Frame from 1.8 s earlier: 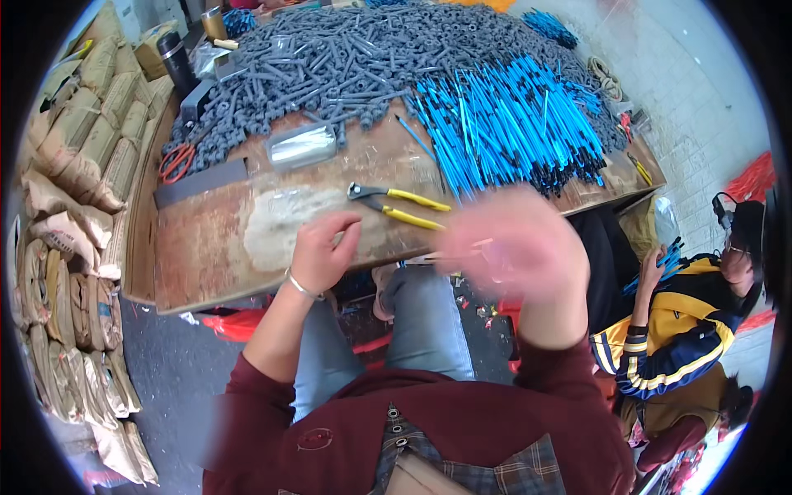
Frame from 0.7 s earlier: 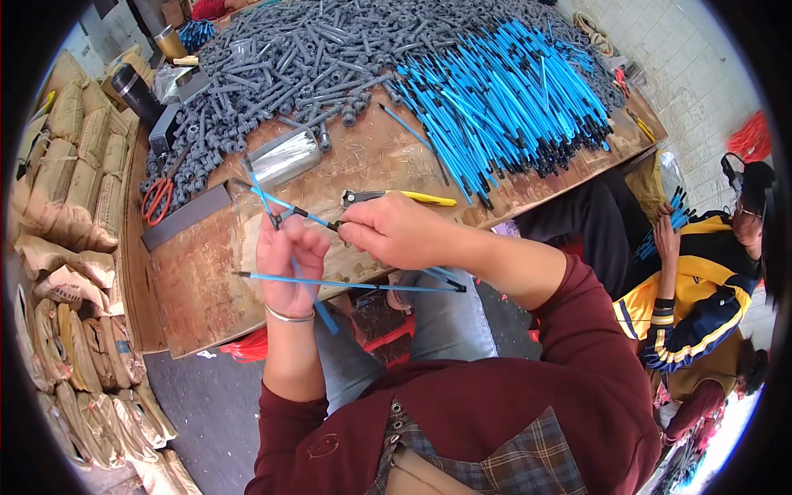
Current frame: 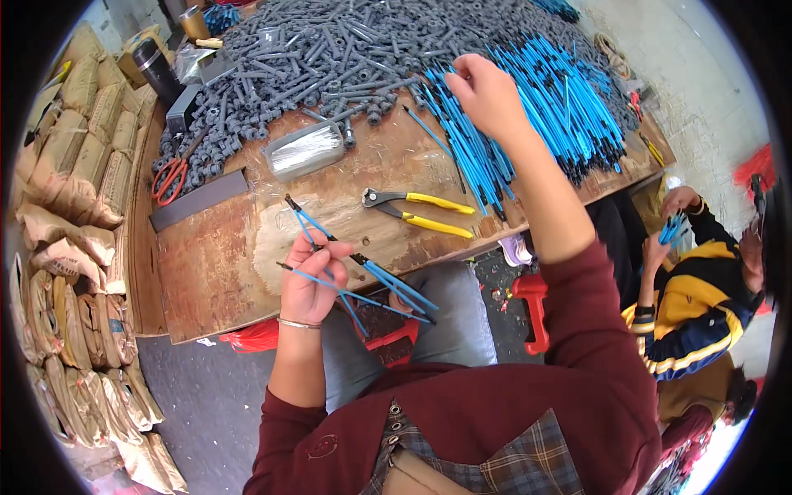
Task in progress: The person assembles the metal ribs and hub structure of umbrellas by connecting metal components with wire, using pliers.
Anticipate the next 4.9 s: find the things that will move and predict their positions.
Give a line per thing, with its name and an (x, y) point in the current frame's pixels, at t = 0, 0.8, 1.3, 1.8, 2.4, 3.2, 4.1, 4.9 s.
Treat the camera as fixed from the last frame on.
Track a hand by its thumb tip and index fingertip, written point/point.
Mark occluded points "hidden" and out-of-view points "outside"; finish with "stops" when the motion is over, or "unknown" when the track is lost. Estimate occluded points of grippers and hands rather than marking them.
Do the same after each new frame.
bundle of blue umbrella ribs with black tips: (346, 262) (347, 263) (348, 264) (348, 267) (346, 269) (336, 269) (344, 279) (346, 278)

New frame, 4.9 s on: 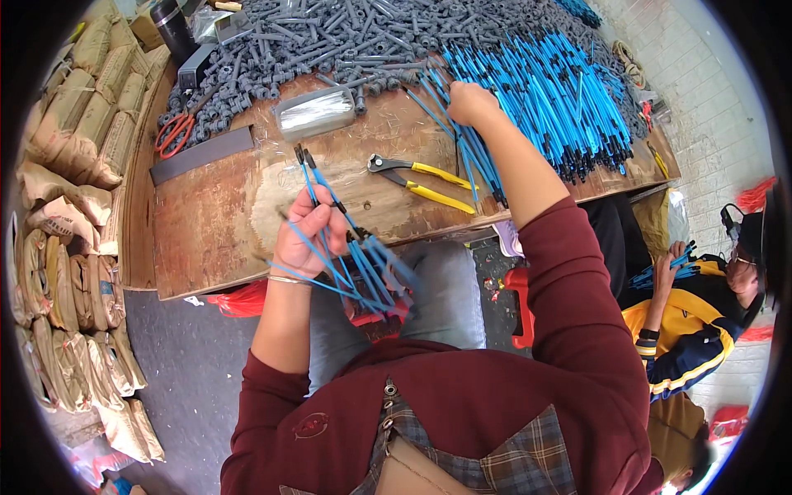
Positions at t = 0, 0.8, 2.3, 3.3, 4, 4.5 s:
bundle of blue umbrella ribs with black tips: (344, 238) (355, 228) (353, 223) (336, 281) (339, 226) (336, 220)
left hand: (320, 210)/(327, 199) (323, 194)/(328, 178) (323, 197)/(325, 175) (322, 277)/(334, 258) (295, 180)/(314, 177) (311, 180)/(313, 165)
right hand: (452, 102)/(457, 96) (375, 214)/(377, 195) (388, 223)/(400, 225) (467, 101)/(475, 102) (379, 235)/(394, 242) (363, 219)/(381, 215)

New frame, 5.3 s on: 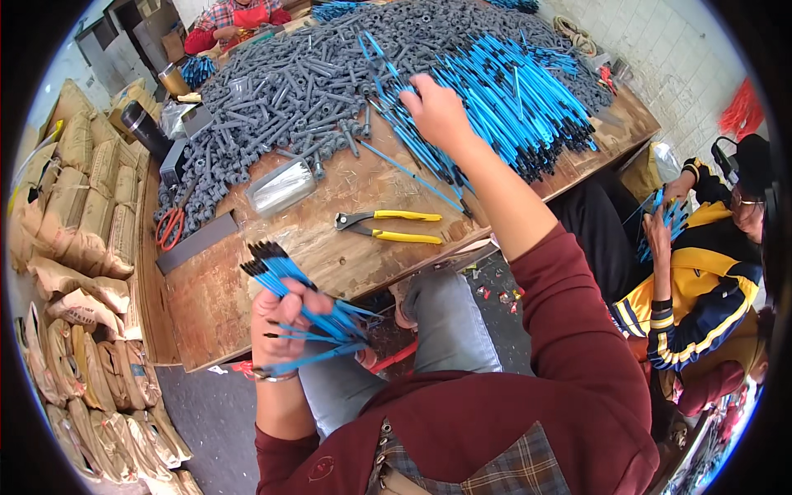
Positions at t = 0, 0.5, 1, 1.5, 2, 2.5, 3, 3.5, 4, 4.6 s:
bundle of blue umbrella ribs with black tips: (307, 309) (304, 295) (310, 292) (301, 314) (295, 312) (305, 296) (322, 297) (348, 375) (317, 311) (322, 315)
thin metal wire: hidden hidden hidden hidden hidden hidden hidden hidden (278, 181) (279, 211)
left hand: (284, 309)/(296, 296) (270, 259)/(276, 249) (297, 277)/(297, 261) (316, 316)/(306, 298) (269, 288)/(271, 283) (289, 284)/(287, 266) (331, 296)/(332, 282) (346, 334)/(348, 318) (317, 301)/(324, 293) (327, 312)/(330, 298)
right hand: (408, 100)/(421, 97) (358, 271)/(362, 272) (341, 248)/(348, 240) (394, 130)/(398, 128) (350, 127)/(351, 150) (345, 280)/(343, 275) (386, 203)/(384, 179) (323, 357)/(297, 345) (285, 175)/(286, 170) (285, 206)/(288, 209)

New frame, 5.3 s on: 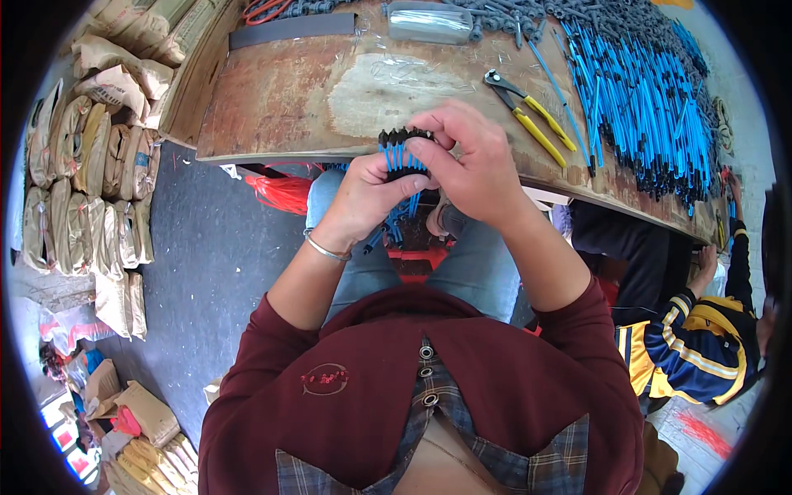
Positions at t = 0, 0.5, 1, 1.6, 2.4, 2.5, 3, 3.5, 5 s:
bundle of blue umbrella ribs with black tips: (402, 179) (401, 176) (401, 176) (403, 173) (407, 174) (404, 174) (368, 185) (548, 209) (425, 167)
thin metal wire: (454, 84) (463, 132) (455, 141) (445, 153) (443, 152) (439, 150) hidden hidden hidden
left hand: (419, 181)/(432, 168) (415, 175)/(427, 163) (417, 174)/(430, 161) (420, 176)/(433, 161) (423, 179)/(436, 166) (419, 178)/(432, 165) (398, 172)/(392, 161) (410, 165)/(414, 149) (437, 166)/(452, 156)
right hand: (415, 147)/(418, 127) (483, 145)/(482, 128) (384, 304)/(382, 308) (484, 173)/(476, 154) (488, 174)/(473, 153) (489, 171)/(470, 148) (441, 183)/(445, 162) (419, 164)/(422, 158) (469, 135)/(454, 106)

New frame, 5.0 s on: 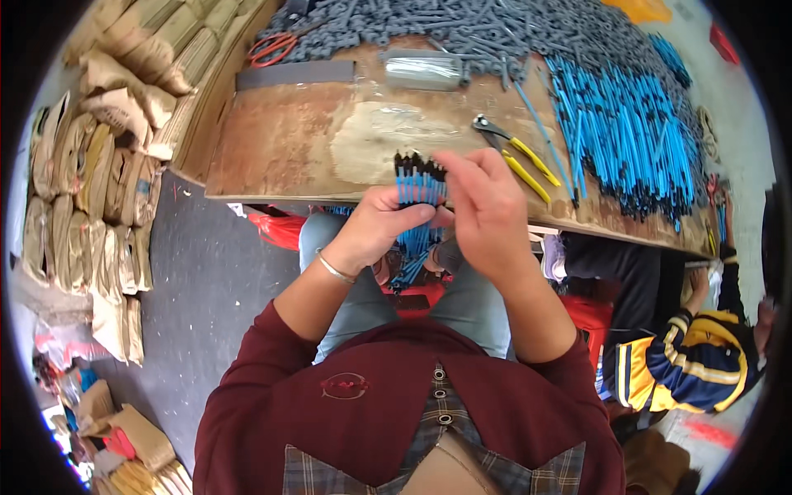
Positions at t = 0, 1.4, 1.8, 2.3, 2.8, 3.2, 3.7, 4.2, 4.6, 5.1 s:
bundle of blue umbrella ribs with black tips: (417, 213) (403, 214) (403, 214) (406, 215) (409, 219) (404, 234) (393, 227) (402, 229) (406, 226) (408, 224)
thin metal wire: hidden (413, 166) (414, 166) (415, 170) (411, 173) (406, 202) (396, 217) stops
thin metal wire: hidden hidden hidden hidden hidden hidden (409, 66) (431, 109) (462, 180) (459, 180)
left hand: (427, 212)/(441, 202) (409, 203)/(425, 199) (411, 205)/(426, 200) (416, 215)/(428, 203) (422, 221)/(433, 207) (414, 230)/(426, 219) (411, 226)/(427, 211) (417, 230)/(431, 213) stops
right hand: (454, 186)/(439, 161) (456, 174)/(425, 158) (455, 173)/(429, 160) (452, 175)/(432, 163) (442, 175)/(422, 152) (469, 78)/(467, 50) (426, 67)/(428, 68) (478, 116)/(468, 118) (494, 198)/(487, 181) (497, 196)/(485, 178)

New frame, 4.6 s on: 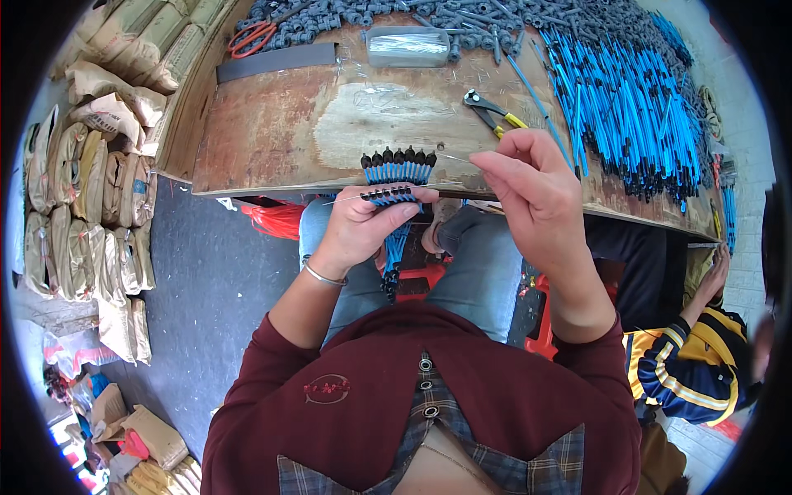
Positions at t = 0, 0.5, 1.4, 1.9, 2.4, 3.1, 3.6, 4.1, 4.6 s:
bundle of blue umbrella ribs with black tips: (396, 208) (398, 206) (402, 206) (399, 208) (396, 209) (397, 214) (396, 213) (396, 220) (397, 224)
thin metal wire: (453, 157) (450, 157) (437, 154) (427, 156) (422, 159) (416, 164) (403, 161) (392, 173) (385, 175)
left hand: (412, 210)/(425, 194) (413, 210)/(427, 192) (418, 206)/(431, 190) (416, 210)/(429, 197) (413, 209)/(424, 198) (411, 211)/(420, 199) (412, 214)/(424, 199) (409, 217)/(420, 203) (411, 223)/(418, 211)
right hand: (490, 176)/(481, 158) (493, 174)/(478, 155) (471, 164)/(461, 147) (458, 164)/(450, 149) (456, 166)/(445, 152) (446, 175)/(435, 158) (448, 173)/(423, 151) (426, 188)/(411, 159) (415, 191)/(399, 166)

